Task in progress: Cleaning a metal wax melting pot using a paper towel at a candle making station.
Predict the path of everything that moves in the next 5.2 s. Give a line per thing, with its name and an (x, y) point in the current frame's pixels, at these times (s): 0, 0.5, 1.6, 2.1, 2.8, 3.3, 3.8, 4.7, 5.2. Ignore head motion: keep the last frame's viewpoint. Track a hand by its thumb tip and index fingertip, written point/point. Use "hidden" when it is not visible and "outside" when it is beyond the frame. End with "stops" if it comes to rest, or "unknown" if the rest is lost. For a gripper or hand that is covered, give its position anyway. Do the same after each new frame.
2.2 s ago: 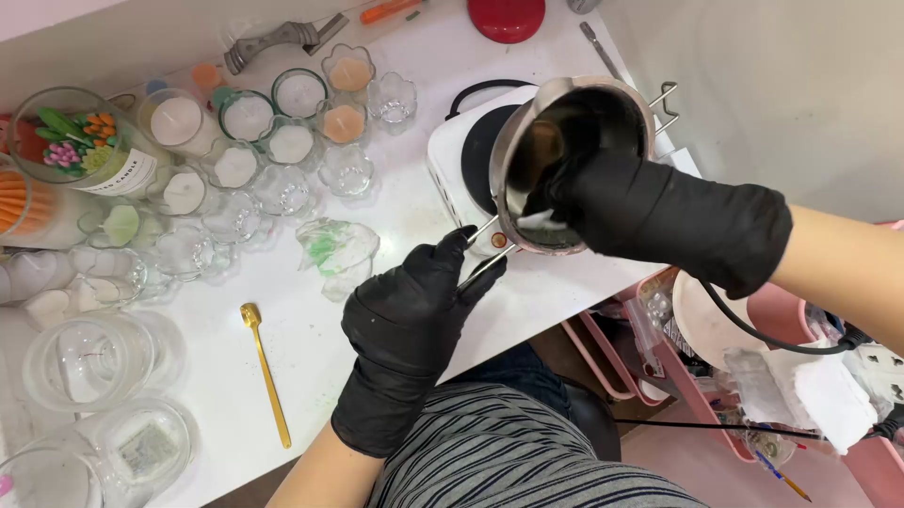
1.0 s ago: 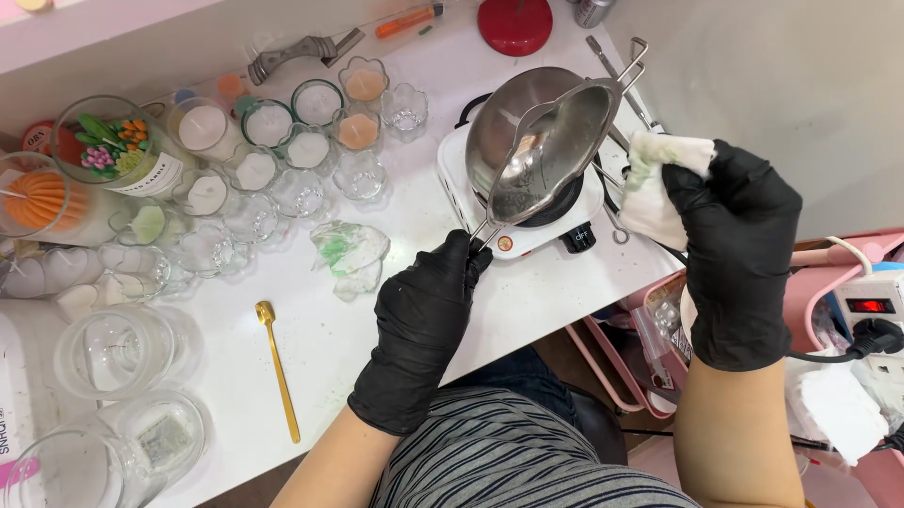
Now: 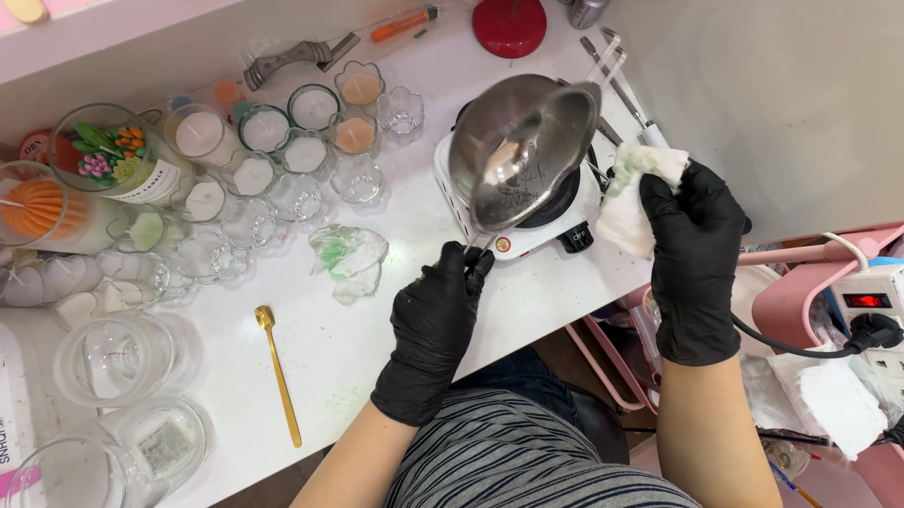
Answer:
folded white paper towel: (634, 195) (644, 202) (625, 208) (605, 221) (635, 207) (659, 211) (647, 214) (591, 279) (581, 288)
right hand: (648, 188)/(665, 161) (656, 193)/(671, 168) (638, 200)/(653, 174) (621, 211)/(621, 190) (673, 185)/(633, 186) (675, 209)/(678, 208) (659, 212)/(659, 210) (572, 263)/(581, 234) (572, 249)/(578, 240)

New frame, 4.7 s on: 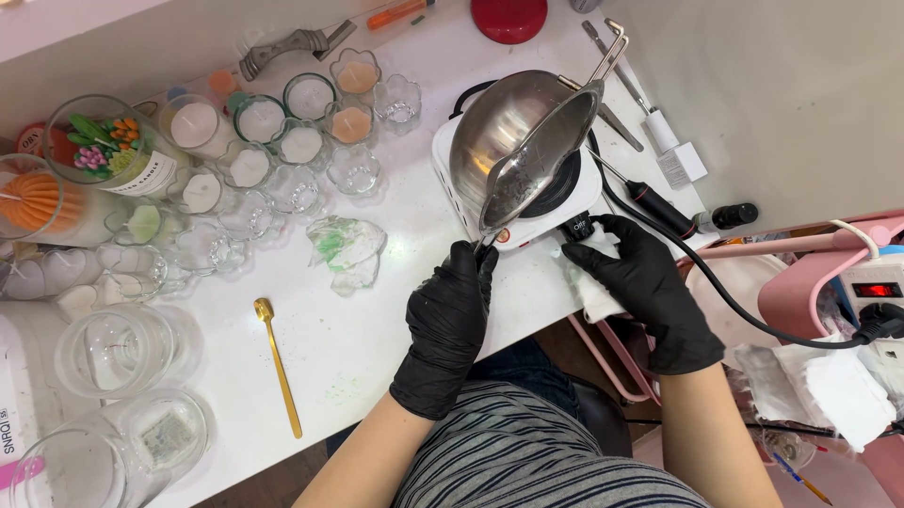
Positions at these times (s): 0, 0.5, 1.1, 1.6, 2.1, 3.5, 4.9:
folded white paper towel: (592, 274) (582, 283) (577, 278) (572, 281) (587, 302) (582, 307) (561, 134)
left hand: (490, 256)/(468, 262) (489, 255)/(468, 261) (489, 256)/(467, 262) (490, 257)/(468, 262) (490, 257)/(468, 262) (499, 263)/(480, 221) (496, 262)/(486, 227)
right hand: (573, 258)/(582, 228) (574, 244)/(580, 234) (590, 237)/(567, 240) (587, 230)/(563, 240) (589, 256)/(566, 256) (571, 280)/(554, 263) (529, 199)/(507, 187)

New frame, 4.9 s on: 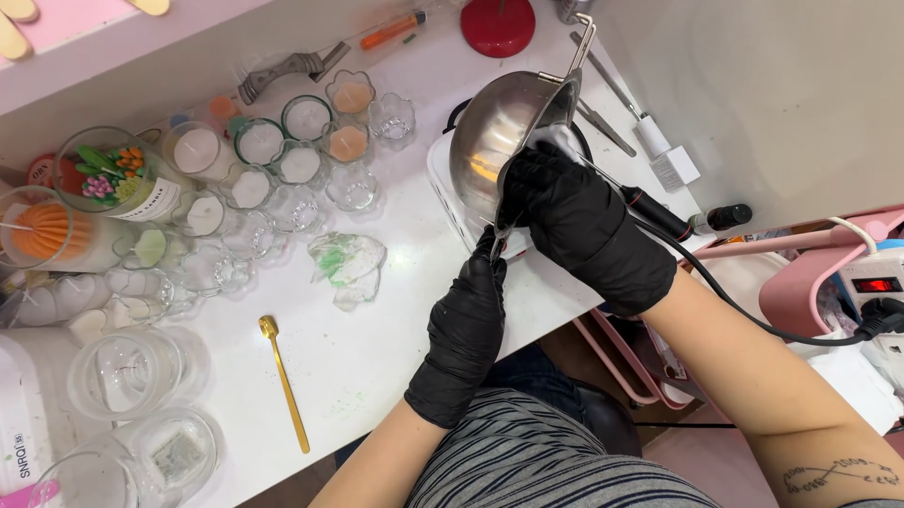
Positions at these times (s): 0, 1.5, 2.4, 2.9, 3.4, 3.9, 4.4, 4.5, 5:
folded white paper towel: (554, 141) (539, 181) (569, 173) (521, 212) (651, 199) (649, 207) (637, 211) stops
left hand: (497, 269)/(486, 235) (501, 272)/(487, 232) (499, 267)/(487, 231) (501, 271)/(486, 228) (502, 270)/(487, 231) (502, 270)/(487, 232) (501, 267)/(486, 230) (502, 267)/(487, 228) (493, 268)/(480, 256)
right hand: (526, 206)/(504, 195) (536, 237)/(510, 207) (597, 196)/(597, 162) (545, 238)/(538, 209) (673, 208)/(662, 178) (668, 213)/(660, 188) (657, 217)/(650, 196) (658, 220)/(648, 199) (661, 204)/(651, 181)

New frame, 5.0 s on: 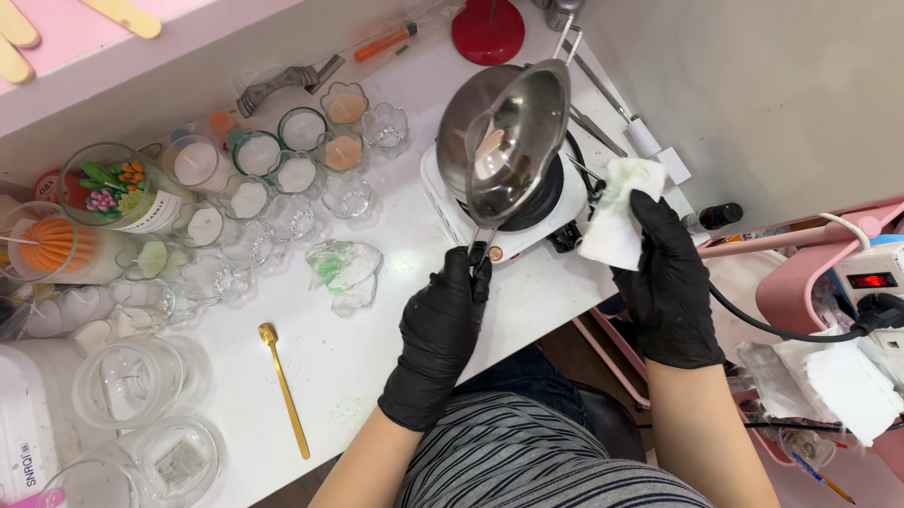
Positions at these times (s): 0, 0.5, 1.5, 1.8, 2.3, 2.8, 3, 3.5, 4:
stainless steel melting pot: (503, 144) (470, 144) (478, 144) (479, 149) (502, 157) (507, 157) (503, 165) (470, 147) (487, 150)
folded white paper towel: (619, 212) (590, 182) (587, 200) (559, 215) (624, 156) (624, 204) (597, 210) (681, 182) (661, 201)
left hand: (482, 269)/(469, 259) (490, 296)/(484, 284) (496, 312)/(492, 299) (497, 314)/(489, 304) (503, 319)/(493, 318) (511, 325)/(504, 319) (515, 329)/(510, 321) (457, 282)/(445, 271) (466, 281)/(448, 277)
right hand: (643, 201)/(633, 178) (617, 178)/(604, 166) (633, 170)/(602, 157) (569, 184)/(569, 169) (640, 145)/(630, 136) (656, 173)/(649, 156) (602, 188)/(634, 179) (677, 147)/(678, 132) (745, 181)/(672, 161)

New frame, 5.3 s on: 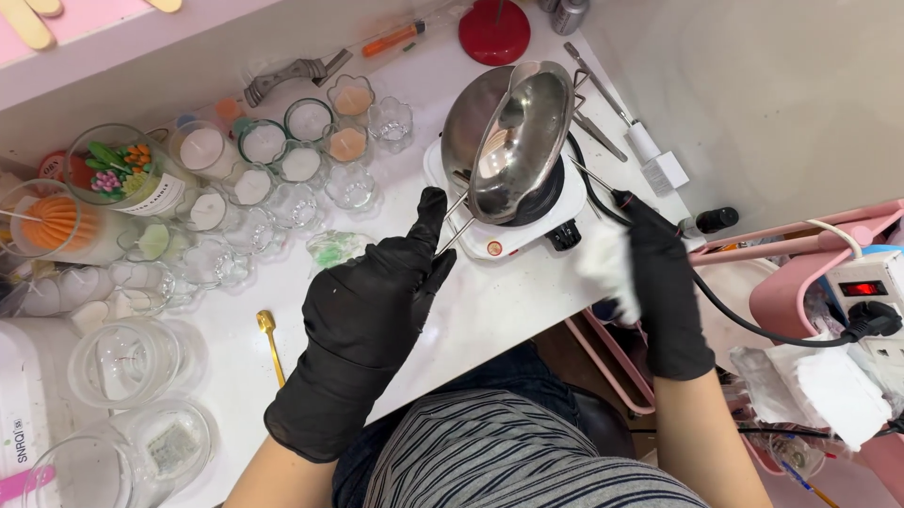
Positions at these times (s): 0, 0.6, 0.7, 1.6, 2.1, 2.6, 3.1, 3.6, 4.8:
stainless steel melting pot: (508, 143) (505, 142) (504, 142) (495, 138) (500, 144) (499, 143) (502, 142) (505, 132) (484, 138)
folded white paper towel: (607, 265) (559, 285) (562, 286) (527, 218) (503, 170) (517, 207) (524, 162) (500, 203) (641, 184)
left hand: (444, 265)/(437, 193) (445, 264)/(438, 193) (445, 264)/(438, 193) (442, 278)/(437, 204) (442, 269)/(438, 199) (447, 267)/(441, 196) (456, 267)/(448, 200) (454, 263)/(451, 198) (427, 261)/(408, 193)
right hand: (635, 221)/(620, 205) (567, 240)/(565, 238) (568, 240)/(565, 242) (507, 179)/(500, 157) (530, 201)/(512, 180) (525, 197)/(519, 177) (551, 181)/(536, 146) (507, 211)/(509, 185) (657, 185)/(653, 164)

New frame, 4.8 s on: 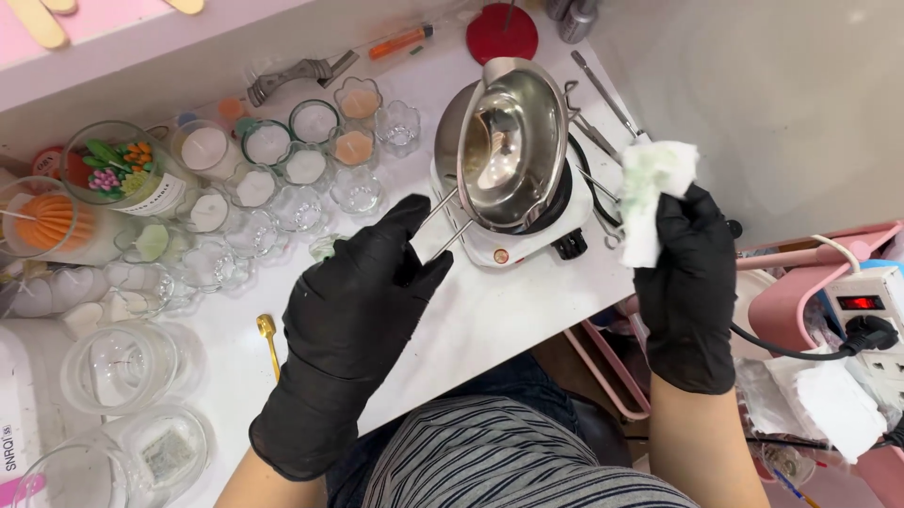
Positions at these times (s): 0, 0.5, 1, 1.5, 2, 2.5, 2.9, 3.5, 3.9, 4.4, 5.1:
stainless steel melting pot: (501, 147) (515, 147) (531, 152) (510, 125) (508, 120) (493, 125) (487, 127) (498, 125) (502, 125) (503, 128) (506, 119)
folded white paper towel: (651, 195) (624, 215) (614, 218) (601, 218) (575, 211) (576, 148) (545, 164) (504, 183) (512, 209) (603, 181) (513, 219)
left hand: (439, 269)/(422, 200) (436, 228)/(419, 148) (375, 184)/(403, 177) (407, 170)/(444, 168) (420, 168)/(455, 164) (399, 182)/(442, 161) (404, 184)/(438, 165) (423, 162)/(453, 167) (426, 159)/(455, 167) (388, 170)/(439, 158) (447, 167)/(467, 177)
right hand: (668, 197)/(663, 175) (646, 220)/(642, 195) (638, 221)/(636, 197) (624, 217)/(617, 198) (598, 214)/(594, 193) (584, 166)/(591, 142) (505, 168)/(509, 145) (499, 199)/(498, 167) (508, 193)/(509, 162) (613, 175)/(611, 152) (534, 191)/(511, 166)

